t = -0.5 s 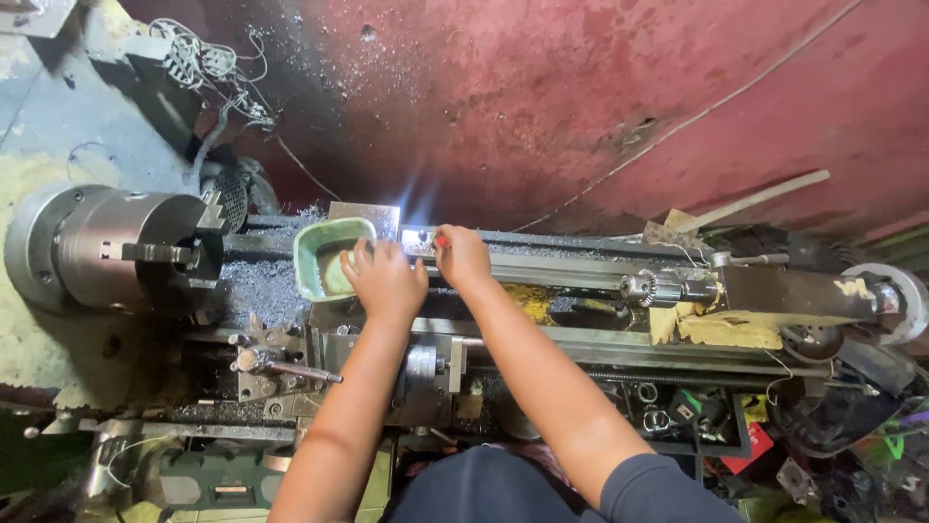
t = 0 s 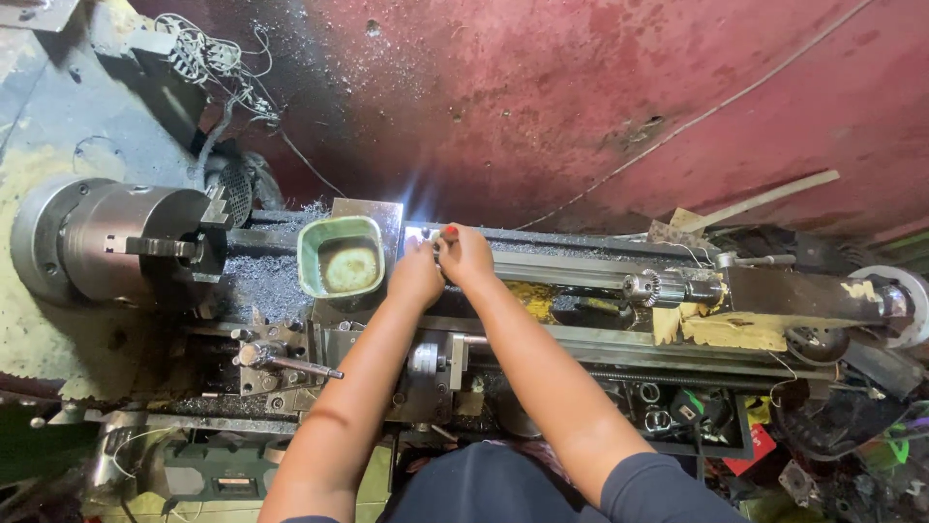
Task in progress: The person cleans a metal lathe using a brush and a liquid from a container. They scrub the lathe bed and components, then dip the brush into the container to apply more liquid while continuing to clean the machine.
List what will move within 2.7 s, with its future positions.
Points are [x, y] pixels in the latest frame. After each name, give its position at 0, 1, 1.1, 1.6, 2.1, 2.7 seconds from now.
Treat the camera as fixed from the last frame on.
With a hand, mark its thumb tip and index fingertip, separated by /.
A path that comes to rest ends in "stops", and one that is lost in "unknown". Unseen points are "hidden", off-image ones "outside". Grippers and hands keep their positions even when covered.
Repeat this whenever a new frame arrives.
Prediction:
paintbrush with red-tipped wooden handle: [447, 237] [484, 226] [480, 229] [492, 224] [498, 217] [465, 212]
left hand: [437, 269]/[426, 247] [421, 261]/[423, 229] [424, 260]/[423, 229] [433, 283]/[432, 236] [439, 296]/[444, 242] [445, 298]/[445, 246]
right hand: [441, 240]/[440, 236] [466, 226]/[468, 224] [466, 228]/[474, 230] [473, 224]/[476, 219] [475, 218]/[481, 214] [444, 212]/[446, 205]

